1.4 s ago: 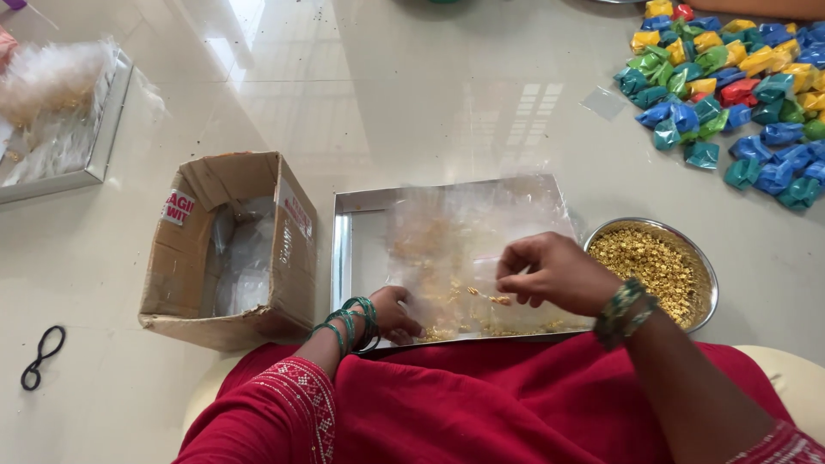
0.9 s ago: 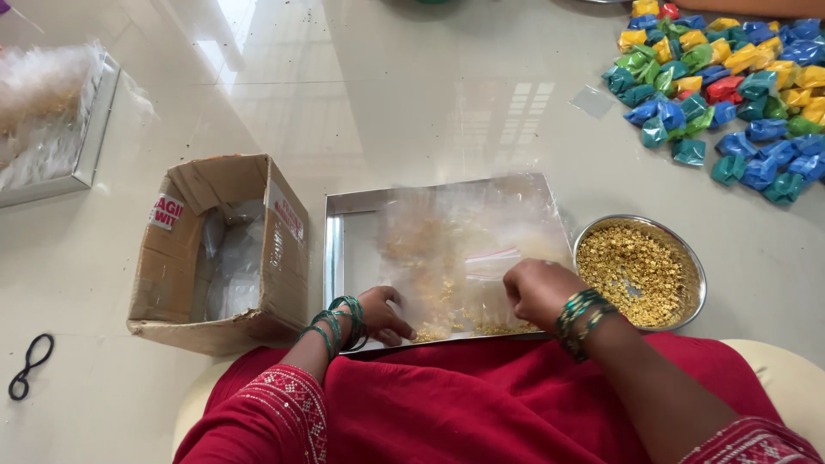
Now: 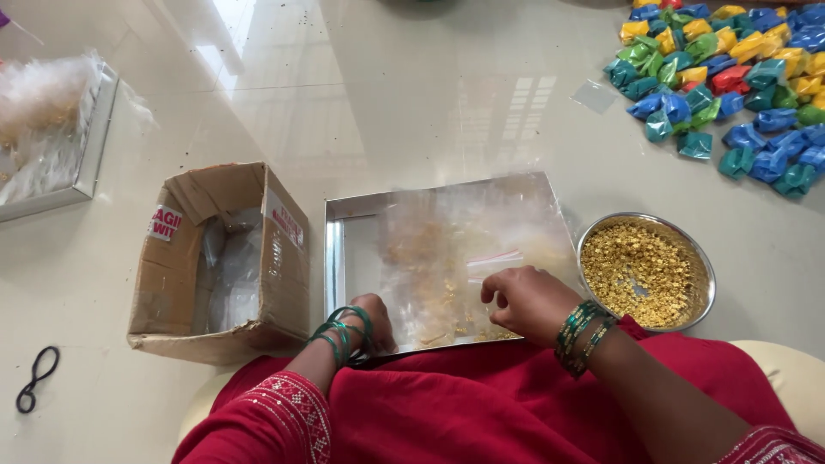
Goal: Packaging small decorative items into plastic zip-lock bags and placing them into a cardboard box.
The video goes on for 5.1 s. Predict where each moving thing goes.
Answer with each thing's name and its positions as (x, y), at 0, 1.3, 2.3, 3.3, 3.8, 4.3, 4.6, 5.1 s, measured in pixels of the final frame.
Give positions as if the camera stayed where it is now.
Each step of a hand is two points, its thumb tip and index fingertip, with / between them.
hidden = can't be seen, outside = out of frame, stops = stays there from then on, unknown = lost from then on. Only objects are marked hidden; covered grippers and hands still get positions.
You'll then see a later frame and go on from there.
small clear zip-lock bag: hidden hidden (225, 240) (433, 286) (427, 275) (424, 295) (425, 291) (431, 290)
pinch of small gold decorative pieces: hidden hidden hidden hidden hidden (630, 264) (646, 268) (651, 255)
left hand: (389, 351)/(378, 340) (229, 262)/(232, 254) (216, 240)/(215, 228) (415, 287)/(421, 272) (422, 290)/(416, 296) (411, 297)/(418, 290) (422, 300)/(416, 305) (433, 302)/(430, 302)
right hand: (499, 312)/(490, 302) (491, 317)/(485, 299) (482, 318)/(477, 302) (454, 292)/(448, 291) (665, 226)/(663, 223) (619, 291)/(632, 285) (642, 273)/(646, 274) (648, 252)/(653, 255)

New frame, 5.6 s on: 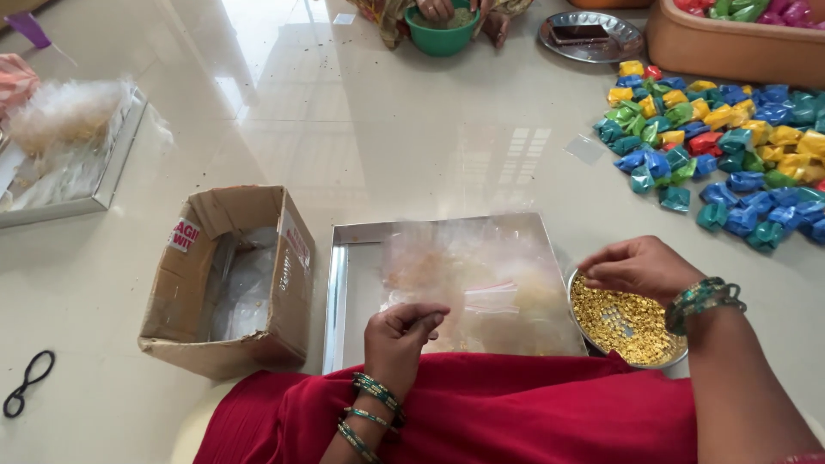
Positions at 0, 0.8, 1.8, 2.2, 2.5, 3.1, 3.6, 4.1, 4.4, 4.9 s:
small clear zip-lock bag: (445, 309) (444, 317) (450, 325) (445, 320) (443, 322) (446, 321) (443, 324) (442, 326) (441, 328) (436, 330)
pinch of small gold decorative pieces: (588, 275) (481, 301) (484, 300) (470, 326) (469, 327) (469, 330) (470, 331) (468, 314) (457, 316) (453, 314)
left hand: (437, 315)/(443, 306) (459, 324)/(441, 322) (447, 323)/(444, 323) (440, 316)/(434, 318) (435, 313)/(435, 313) (446, 320)/(442, 323) (426, 320)/(426, 318) (430, 319)/(430, 310) (433, 323)/(430, 313) (426, 320)/(435, 306)
right hand: (597, 276)/(585, 272) (474, 309)/(463, 310) (472, 310)/(462, 309) (456, 314)/(453, 327) (459, 310)/(459, 329) (455, 313)/(455, 333) (456, 316)/(452, 333) (472, 309)/(461, 314) (463, 312)/(445, 314) (461, 313)/(443, 310)

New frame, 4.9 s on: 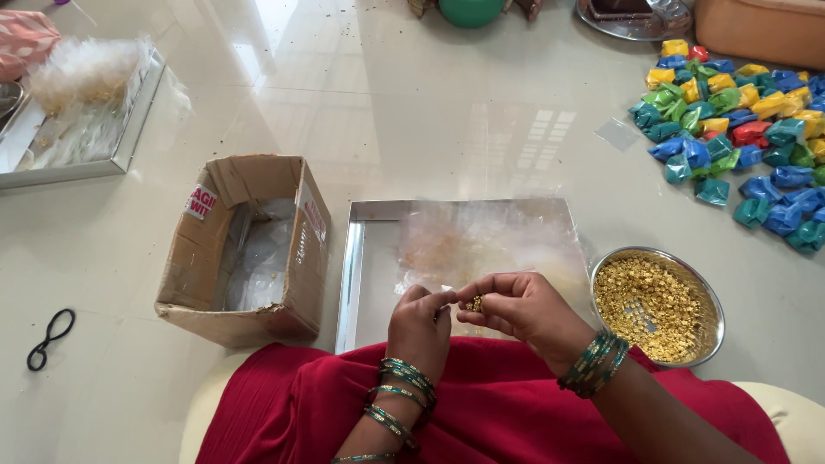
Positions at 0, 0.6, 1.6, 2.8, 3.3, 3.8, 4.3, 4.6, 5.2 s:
small clear zip-lock bag: (454, 318) (455, 319) (454, 319) (449, 309) (408, 311) (348, 322) (377, 342) (413, 346) (425, 335)
pinch of small gold decorative pieces: (473, 304) (468, 302) (464, 304) (454, 317) (411, 322) (351, 338) (377, 365) (417, 363) (430, 351)
left hand: (443, 308)/(454, 294) (447, 309)/(454, 293) (447, 309)/(454, 292) (437, 302)/(447, 287) (400, 293)/(411, 277) (340, 300)/(352, 285) (375, 329)/(391, 309) (401, 335)/(415, 323) (395, 331)/(401, 328)
right hand: (481, 303)/(462, 299) (476, 299)/(454, 296) (474, 298)/(454, 296) (672, 262)/(647, 274) (748, 411)/(779, 429) unknown

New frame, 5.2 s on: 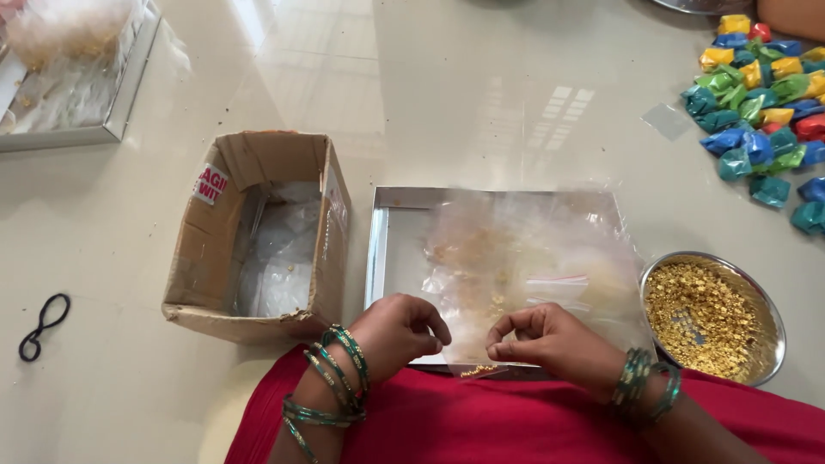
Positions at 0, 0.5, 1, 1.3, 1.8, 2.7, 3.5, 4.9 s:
left hand: (436, 345)/(441, 341) (433, 353)/(437, 338) (432, 368)/(448, 350) (429, 367)/(443, 346) (428, 371)/(440, 350) (507, 422)/(512, 410) (224, 265)/(223, 255) (300, 272)/(297, 254)
right hand: (495, 347)/(493, 351) (495, 359)/(502, 355) (488, 350)/(497, 346) (493, 356)/(496, 350) (539, 417)/(543, 405) (552, 381)/(532, 370) (522, 385)/(518, 379) (516, 395)/(508, 388)

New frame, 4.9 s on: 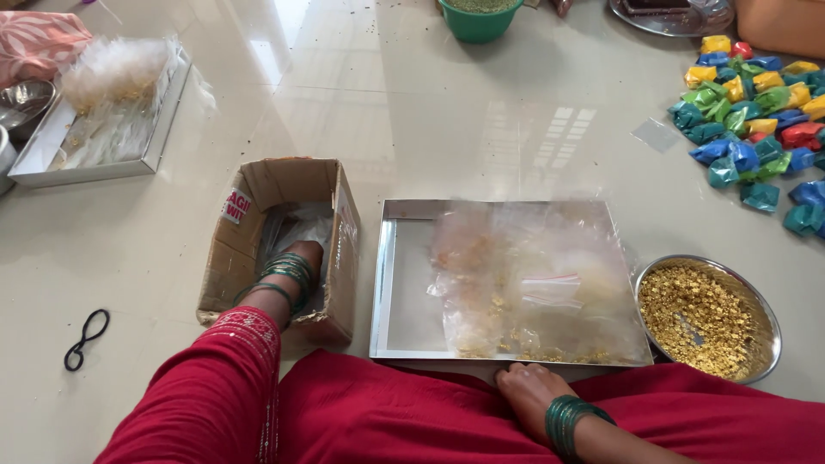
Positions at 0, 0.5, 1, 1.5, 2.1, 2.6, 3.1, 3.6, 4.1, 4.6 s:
small empty clear zip-lock bag: hidden hidden hidden hidden hidden hidden (289, 242) (428, 295) (435, 297) (430, 290)
left hand: (313, 284)/(310, 267) (314, 284)/(307, 270) (307, 284)/(304, 267) (313, 277)/(313, 263) (313, 278)/(308, 264) (311, 274)/(309, 262) (279, 252)/(279, 240) (416, 291)/(418, 277) stops
right hand: (520, 396)/(512, 390) (530, 388)/(526, 387) (534, 397)/(532, 393) (520, 390)/(523, 392) (519, 391)/(520, 393) (512, 393)/(519, 393) (519, 392)/(516, 392) (516, 391)/(515, 391) (516, 385)/(515, 388) (613, 347)/(617, 354)

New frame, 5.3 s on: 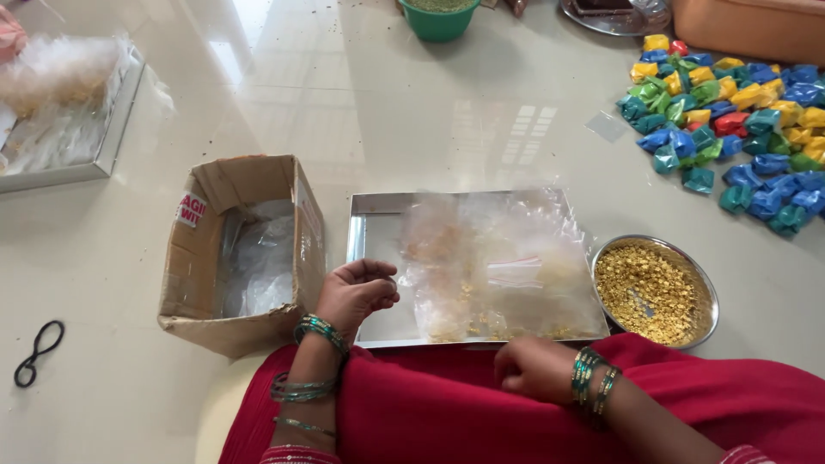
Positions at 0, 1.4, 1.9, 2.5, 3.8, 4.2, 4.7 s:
small empty clear zip-lock bag: (402, 281) (400, 287) (400, 287) (402, 287) (377, 281) (375, 284) (383, 282)
left hand: (391, 283)/(392, 272) (390, 289)/(389, 277) (391, 289)/(391, 278) (392, 290)/(392, 279) (367, 280)/(375, 270) (364, 285)/(371, 273) (374, 284)/(382, 274)
right hand: (511, 393)/(505, 386) (478, 376)/(480, 380) (498, 373)/(498, 374) (488, 377)/(489, 379) stops

